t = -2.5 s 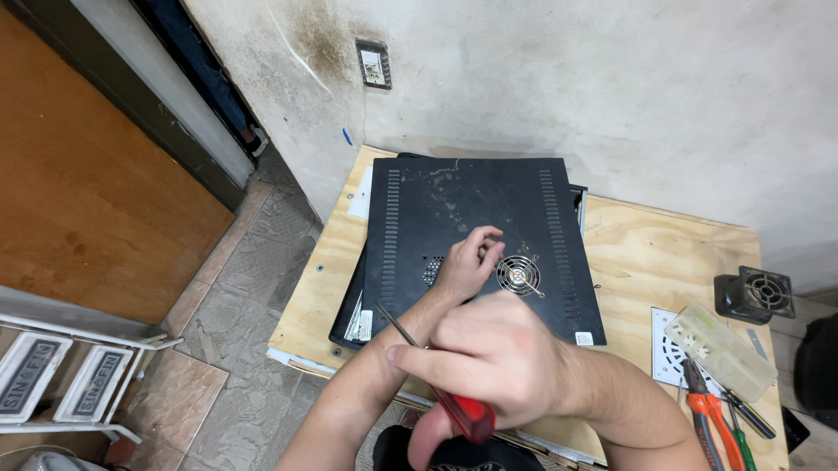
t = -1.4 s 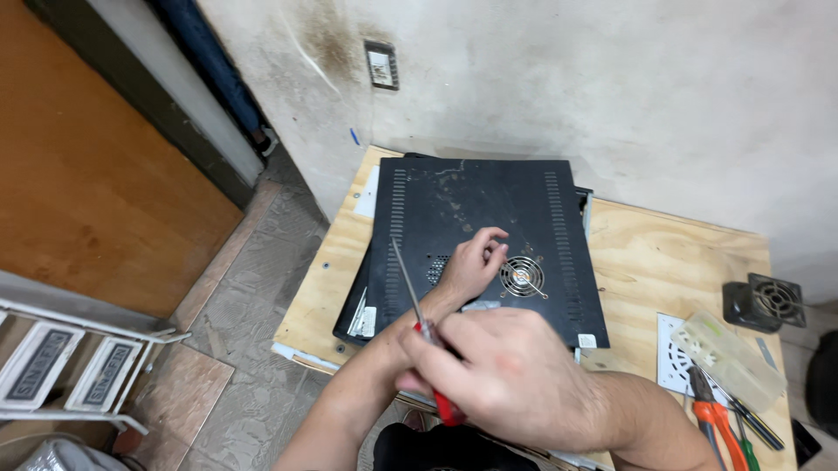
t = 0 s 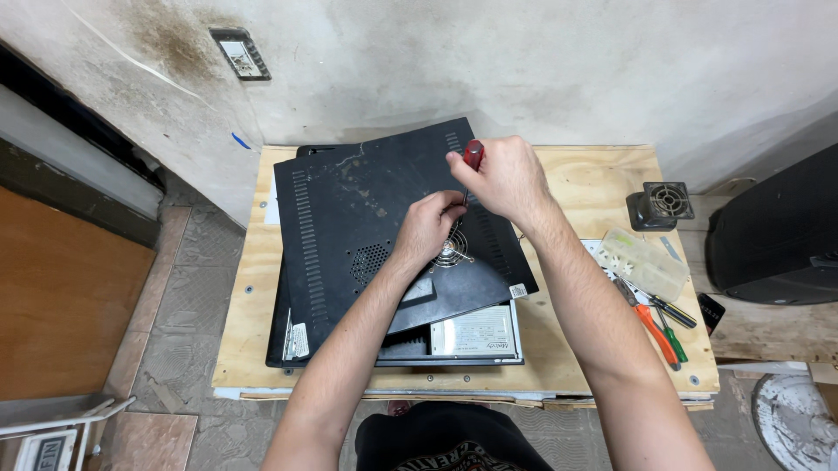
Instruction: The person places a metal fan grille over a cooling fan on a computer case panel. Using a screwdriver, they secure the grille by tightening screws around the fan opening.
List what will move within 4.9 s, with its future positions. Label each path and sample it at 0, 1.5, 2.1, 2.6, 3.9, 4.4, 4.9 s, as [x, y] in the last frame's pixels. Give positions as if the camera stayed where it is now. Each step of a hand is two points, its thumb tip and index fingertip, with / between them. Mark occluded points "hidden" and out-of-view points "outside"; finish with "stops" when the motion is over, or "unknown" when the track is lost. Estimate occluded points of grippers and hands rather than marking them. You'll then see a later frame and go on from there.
red-handled screwdriver: [471, 165] [456, 179] hidden hidden [452, 165] [465, 175] [468, 165]
left hand: [464, 207]/[466, 197] [464, 208]/[459, 205] [451, 212]/[453, 220] [459, 211]/[458, 211] [476, 154]/[465, 129] [472, 135]/[475, 162] [469, 135]/[479, 141]
right hand: [453, 155]/[485, 179] [444, 177]/[454, 170] [464, 185]/[465, 187] [444, 200]/[447, 189] [447, 184]/[440, 180] [462, 238]/[475, 203] [460, 237]/[476, 203]

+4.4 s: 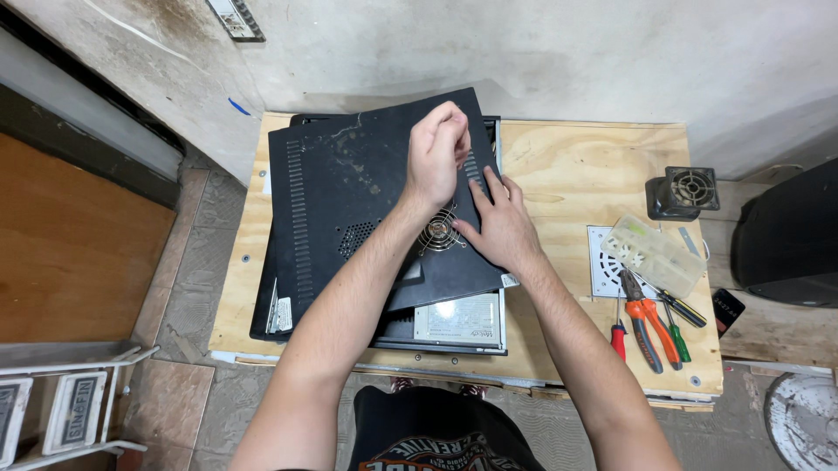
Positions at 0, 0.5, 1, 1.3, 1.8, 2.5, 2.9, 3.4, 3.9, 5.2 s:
red-handled screwdriver: [452, 157] [456, 146] [457, 157] [467, 150] [462, 156] [461, 154] [476, 158] hidden hidden [463, 143]
left hand: [461, 113]/[463, 143] [458, 112]/[469, 119] [469, 114]/[461, 138] [476, 120]/[494, 123] [476, 119]/[466, 139] [472, 120]/[477, 137] [492, 125]/[494, 154] [450, 110]/[471, 119] [461, 96]/[477, 110] [480, 104]/[477, 131]

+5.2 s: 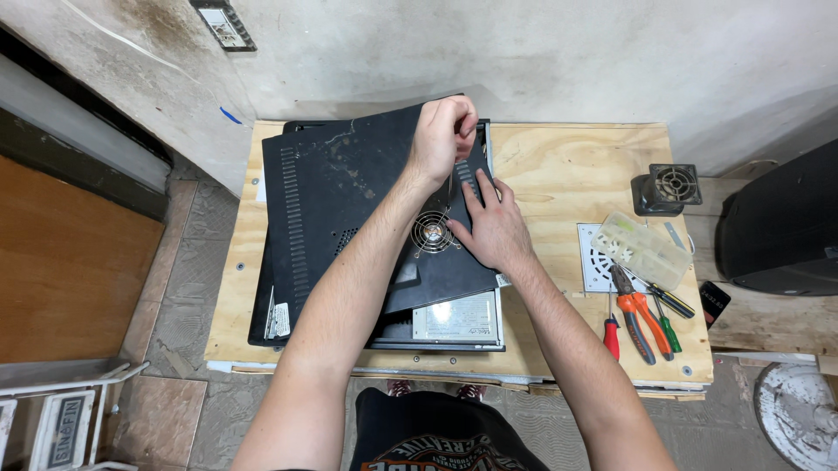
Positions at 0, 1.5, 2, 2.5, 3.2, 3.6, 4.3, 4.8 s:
red-handled screwdriver: [454, 144] [456, 182] [462, 180] [461, 183] [464, 186] [464, 185] [477, 192] [467, 186]
left hand: [469, 106]/[468, 132] [470, 154]/[469, 183] [473, 151]/[473, 181] [473, 153]/[473, 183] [476, 156]/[476, 185] [487, 164]/[475, 191] [496, 164]/[493, 194] [470, 153]/[482, 181]
right hand: [449, 221]/[466, 186] [464, 226]/[476, 199] stops

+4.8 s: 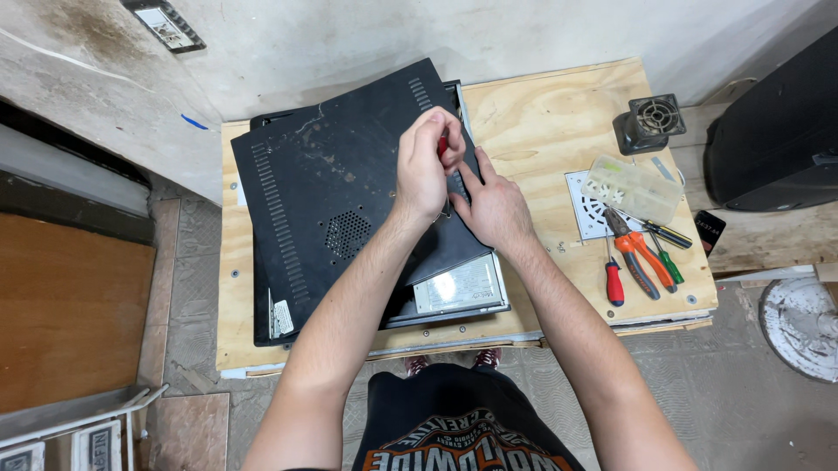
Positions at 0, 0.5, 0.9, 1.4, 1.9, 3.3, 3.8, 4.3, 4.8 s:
red-handled screwdriver: [443, 149] [436, 148] [428, 161] [462, 154] hidden [363, 180] [380, 181] hidden hidden
left hand: [440, 114]/[458, 142] [452, 121]/[437, 154] [417, 122]/[441, 133] [481, 124]/[473, 161] [446, 121]/[458, 140] [365, 145]/[378, 174] [384, 147]/[395, 179] [366, 162]/[386, 192] [333, 141]/[364, 156]
right hand: [453, 196]/[459, 165] [450, 198]/[458, 165] [452, 198]/[461, 166] [456, 201]/[458, 174] [453, 197]/[460, 163] [422, 210]/[420, 182] stops

